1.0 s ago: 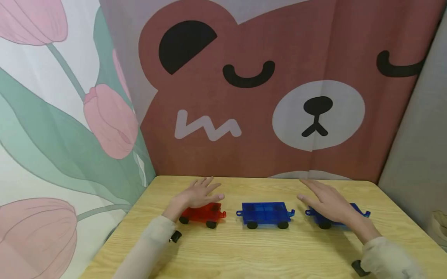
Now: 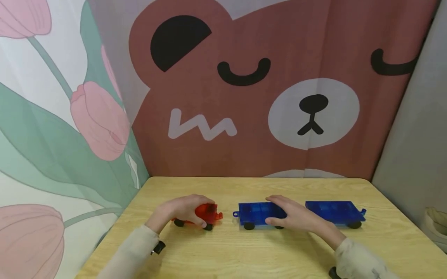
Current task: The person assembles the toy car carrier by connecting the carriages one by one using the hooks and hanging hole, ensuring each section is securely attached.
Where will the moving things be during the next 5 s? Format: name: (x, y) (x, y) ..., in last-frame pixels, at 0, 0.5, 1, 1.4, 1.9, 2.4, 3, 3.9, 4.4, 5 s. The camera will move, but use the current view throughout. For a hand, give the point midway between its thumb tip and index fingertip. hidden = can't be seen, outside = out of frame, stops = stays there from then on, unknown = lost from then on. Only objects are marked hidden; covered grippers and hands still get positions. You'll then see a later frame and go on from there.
blue toy carriage: (262, 214) (261, 213) (262, 214) (262, 212) (258, 209) (254, 210) (253, 211) (253, 214) stops
left hand: (213, 216) (215, 215) (215, 215) (216, 214) (216, 214) (217, 215) (217, 214) (218, 215) (218, 215) (230, 213)
right hand: (268, 209) (266, 216) (267, 217) (267, 215) (263, 212) (260, 214) (258, 215) (258, 217) (258, 217) (280, 196)

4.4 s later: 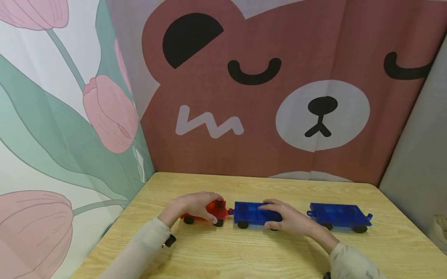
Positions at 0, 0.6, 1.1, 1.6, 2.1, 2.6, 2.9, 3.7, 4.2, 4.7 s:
blue toy carriage: (339, 215) (339, 215) (339, 215) (338, 217) (336, 215) (327, 213) (321, 214) (318, 215) stops
left hand: (222, 212) (235, 211) (243, 216) (242, 219) (242, 218) (243, 213) stops
right hand: (263, 216) (285, 196) (316, 211) (329, 215) (325, 215) (315, 214) (309, 214) (305, 216) unknown

